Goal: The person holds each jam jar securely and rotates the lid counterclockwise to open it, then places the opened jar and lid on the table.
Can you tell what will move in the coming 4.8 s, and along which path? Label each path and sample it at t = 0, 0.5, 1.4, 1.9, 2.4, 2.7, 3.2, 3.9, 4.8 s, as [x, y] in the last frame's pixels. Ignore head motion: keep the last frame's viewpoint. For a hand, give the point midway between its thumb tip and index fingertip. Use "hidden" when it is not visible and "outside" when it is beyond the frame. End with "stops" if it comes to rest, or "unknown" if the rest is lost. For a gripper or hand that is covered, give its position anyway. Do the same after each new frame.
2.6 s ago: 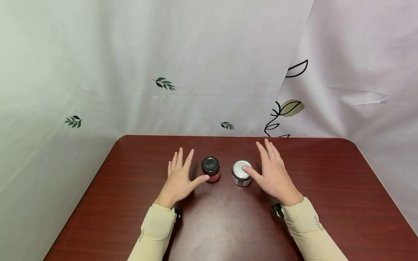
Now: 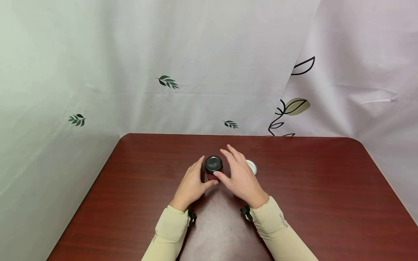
right hand: [215, 162] [212, 162] [209, 165] [207, 165] [207, 165] [208, 164] [208, 163] [209, 161] [210, 159]

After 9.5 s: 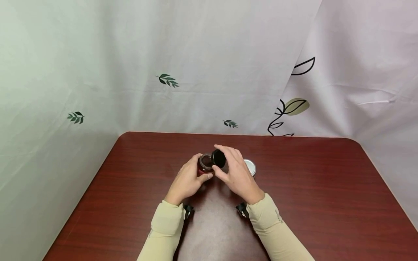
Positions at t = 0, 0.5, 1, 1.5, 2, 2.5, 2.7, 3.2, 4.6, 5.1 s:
red-labelled glass jam jar: [206, 165] [204, 164] [201, 162] [198, 161] [196, 161] [196, 161] [195, 162] [194, 163] stops
black jar lid with white inside: [218, 158] [219, 158] [219, 159] [217, 160] [216, 162] [215, 166] [214, 166] [214, 169] stops
left hand: [205, 166] [202, 165] [198, 163] [196, 162] [194, 161] [193, 162] [193, 162] [192, 162] stops
right hand: [211, 157] [213, 156] [213, 157] [212, 159] [211, 162] [210, 165] [209, 166] [209, 169] stops

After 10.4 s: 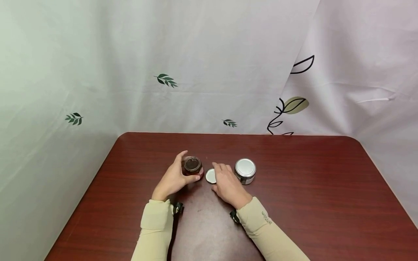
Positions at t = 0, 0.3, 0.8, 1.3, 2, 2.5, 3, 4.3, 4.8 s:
right hand: [210, 176] [211, 174] [211, 173] [213, 172] [221, 168] [226, 166] [230, 166] [237, 165] [239, 164]

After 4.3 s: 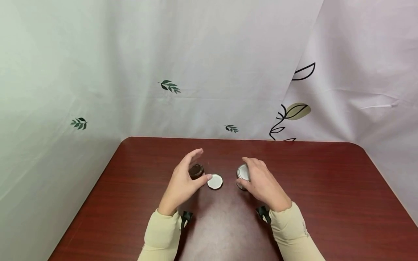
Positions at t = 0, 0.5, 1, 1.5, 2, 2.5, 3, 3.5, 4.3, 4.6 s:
left hand: [203, 164] [211, 166] [213, 167] [219, 169] [226, 173] [228, 175] [232, 174] [235, 174] [239, 176] [240, 177]

